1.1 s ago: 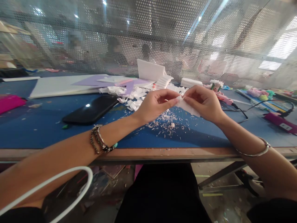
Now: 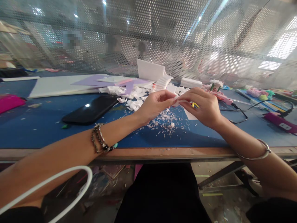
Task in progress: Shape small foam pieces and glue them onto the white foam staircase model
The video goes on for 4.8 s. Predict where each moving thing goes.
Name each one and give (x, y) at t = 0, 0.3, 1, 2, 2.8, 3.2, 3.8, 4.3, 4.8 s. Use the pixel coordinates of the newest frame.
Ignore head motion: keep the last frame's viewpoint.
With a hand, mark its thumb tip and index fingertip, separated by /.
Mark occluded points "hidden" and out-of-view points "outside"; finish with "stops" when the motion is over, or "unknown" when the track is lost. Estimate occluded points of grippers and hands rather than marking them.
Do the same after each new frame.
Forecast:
small white foam strip: (187, 111) (184, 106) (185, 108) (186, 107) (185, 110) (184, 105) (182, 105) (184, 109) (186, 109)
left hand: (178, 101)/(177, 100) (178, 102)/(177, 102) (179, 104)/(178, 103) (180, 103)/(183, 95) (180, 103)/(180, 102) (178, 102)/(177, 104) (179, 103)/(179, 105) (180, 106)/(182, 105) (181, 105)/(182, 102)
right hand: (182, 103)/(177, 102) (184, 104)/(178, 104) (181, 105)/(179, 105) (184, 101)/(186, 102) (181, 104)/(184, 100) (183, 106)/(178, 102) (184, 106)/(182, 105) (181, 106)/(186, 106) (183, 102)/(185, 104)

